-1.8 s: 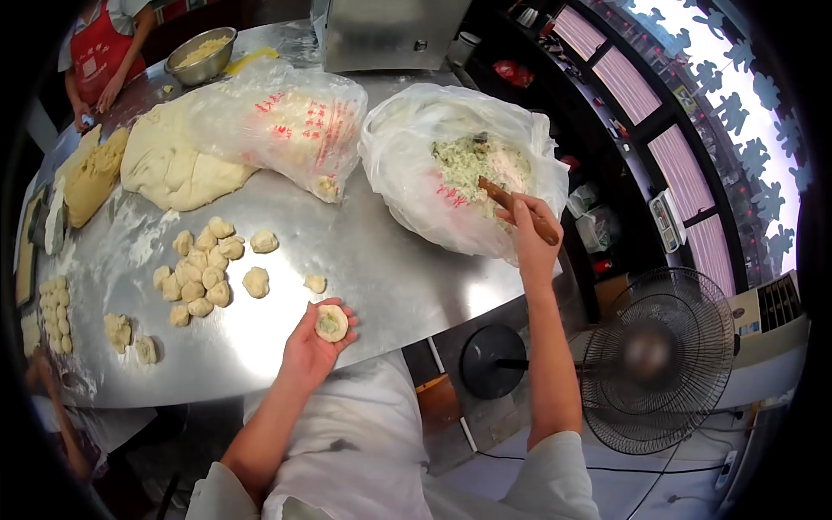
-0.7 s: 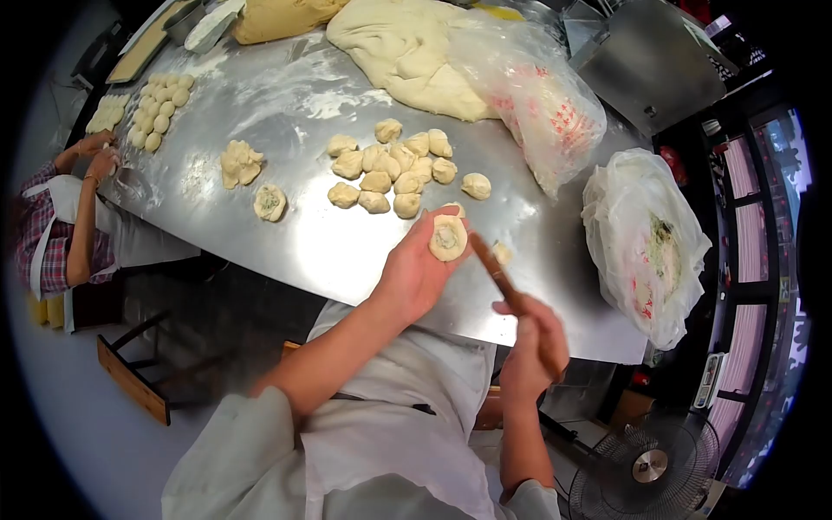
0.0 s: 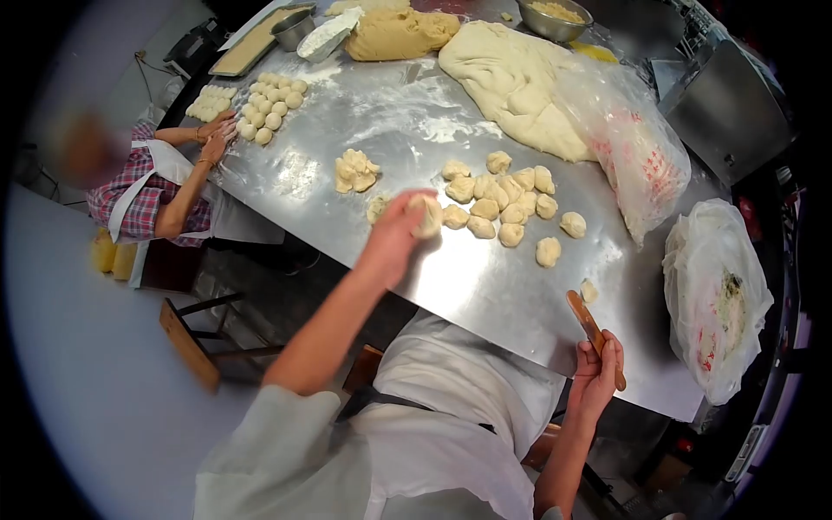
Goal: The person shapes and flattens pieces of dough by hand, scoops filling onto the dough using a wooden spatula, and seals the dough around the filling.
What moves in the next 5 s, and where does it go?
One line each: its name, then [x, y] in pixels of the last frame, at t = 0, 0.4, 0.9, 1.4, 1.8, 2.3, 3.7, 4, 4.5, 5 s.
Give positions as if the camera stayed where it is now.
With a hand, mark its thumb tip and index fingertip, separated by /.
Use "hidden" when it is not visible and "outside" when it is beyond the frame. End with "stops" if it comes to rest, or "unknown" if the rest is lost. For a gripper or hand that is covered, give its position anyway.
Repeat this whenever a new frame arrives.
wooden spatula: [594, 337] [592, 343] [601, 344] [620, 357] [629, 366] [610, 378] [693, 404] [739, 378] [722, 380] [722, 382]
dough round with green filling: [424, 214] [393, 171] stops
pale dough piece: [455, 216] [455, 216] [494, 263] [547, 316] [547, 316] [547, 316] [550, 319] [549, 316] [572, 323] [589, 338]
left hand: [422, 205]/[434, 195] [432, 194]/[438, 172] [503, 278]/[505, 243] [588, 296]/[595, 248] [592, 336]/[604, 283] [595, 298]/[601, 291] [572, 315]/[591, 294] [557, 317]/[568, 304] [590, 311]/[593, 315] [606, 334]/[613, 330]
right hand: [614, 343]/[607, 332] [612, 352]/[605, 341] [620, 354]/[613, 343] [633, 381]/[629, 368] [638, 390]/[637, 377] [620, 401]/[619, 390] [702, 419]/[703, 405] [742, 372]/[743, 365] [729, 378]/[725, 373] [730, 380]/[727, 372]

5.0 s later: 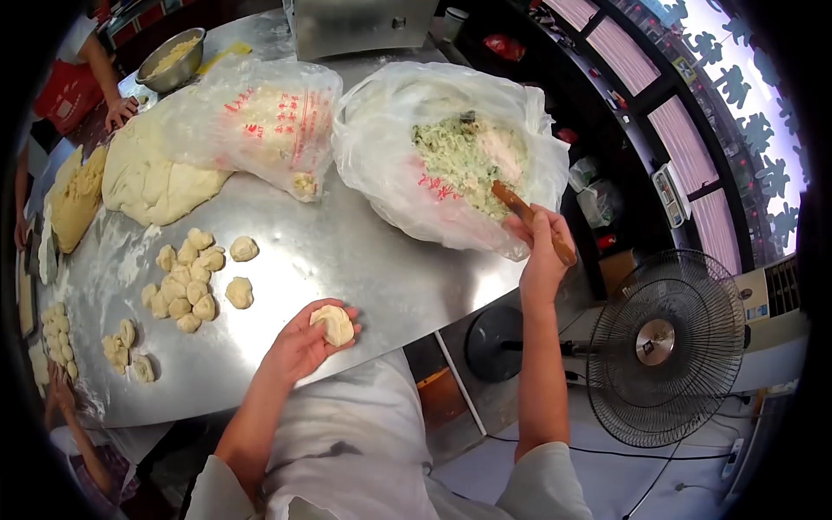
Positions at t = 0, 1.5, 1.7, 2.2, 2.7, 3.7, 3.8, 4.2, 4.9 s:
wooden spatula: [533, 222] [502, 205] [504, 214] [497, 218] [364, 280] [281, 360] [283, 361] [328, 329] [318, 315]
pale dough piece: [331, 325] [328, 218] [364, 198] [433, 164] [334, 190] [275, 278] [279, 278] [278, 291] [238, 344]
left hand: [322, 321]/[340, 303] [325, 223]/[334, 178] [429, 152]/[446, 121] [433, 166]/[438, 146] [339, 189]/[346, 179] [227, 282]/[254, 261] [223, 279]/[259, 262] [226, 289]/[261, 271] [200, 348]/[214, 331]
right hand: [542, 212]/[531, 208] [517, 198]/[506, 196] [511, 201]/[502, 199] [491, 213]/[492, 199] [366, 304]/[352, 272] [294, 379]/[269, 362] [295, 379]/[270, 363] [343, 332]/[332, 313] [337, 308]/[325, 300]

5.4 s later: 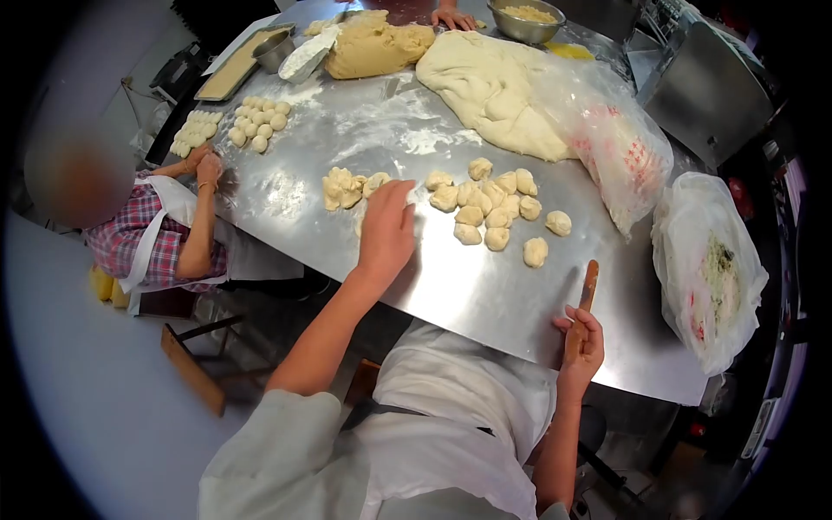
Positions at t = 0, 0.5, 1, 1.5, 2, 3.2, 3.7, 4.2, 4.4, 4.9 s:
wooden spatula: [582, 309] [578, 314] [602, 308] [617, 325] hidden [595, 307] [607, 371] [601, 461] [598, 423] [732, 342]
pale dough piece: [450, 245] [406, 205] stops
pale dough piece: [445, 198] [446, 210] [546, 280] hidden hidden [528, 309] [557, 314] [554, 317] [553, 319] [549, 322]
left hand: [408, 207]/[410, 183] [446, 220]/[449, 202] [545, 294]/[552, 273] [581, 286]/[594, 245] [561, 340]/[571, 286] [536, 303]/[530, 291] [558, 319]/[565, 301] [587, 327]/[603, 287] [573, 343]/[593, 304] [549, 324]/[564, 310]
right hand: [574, 326]/[579, 310] [578, 328]/[575, 315] [592, 330]/[600, 318] [611, 339]/[624, 324] [606, 341]/[618, 325] [587, 315]/[583, 315] [595, 387]/[594, 386] [567, 473]/[568, 471] [580, 431]/[582, 424] [729, 359]/[725, 356]

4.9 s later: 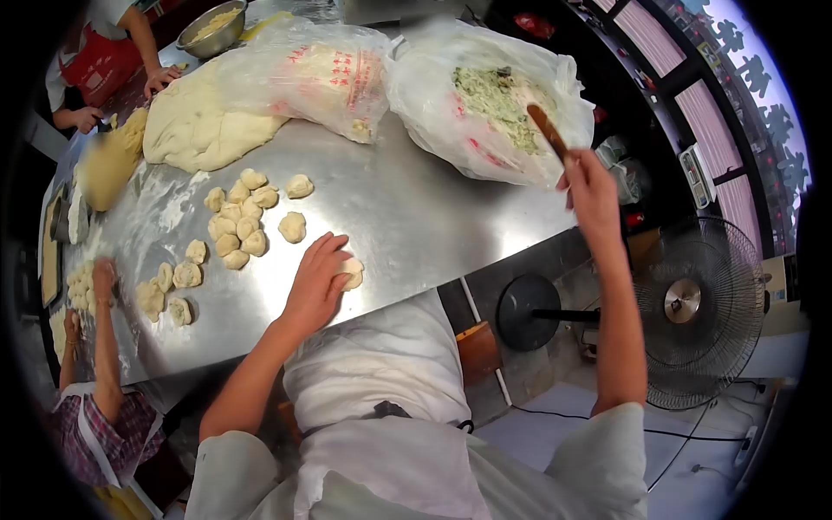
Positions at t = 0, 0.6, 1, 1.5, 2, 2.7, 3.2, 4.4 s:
wooden spatula: [556, 143] [540, 137] [551, 140] [543, 156] [540, 158] [530, 165] [537, 153] [542, 124]
pale dough piece: [348, 272] [363, 256] [359, 254] [364, 250] [364, 250] [365, 249] [363, 247] [370, 220]
left hand: [343, 276]/[345, 255] [354, 240]/[357, 238] [347, 243]/[364, 228] [356, 246]/[370, 229] [357, 246]/[370, 228] [356, 246]/[371, 228] [352, 239]/[367, 224] [358, 209]/[373, 196]
right hand: [568, 161]/[562, 160] [543, 138]/[548, 139] [553, 141]/[560, 145] [543, 156]/[550, 161] [544, 163]/[546, 164] [531, 158]/[535, 172] [541, 142]/[536, 158] [552, 128]/[553, 133]

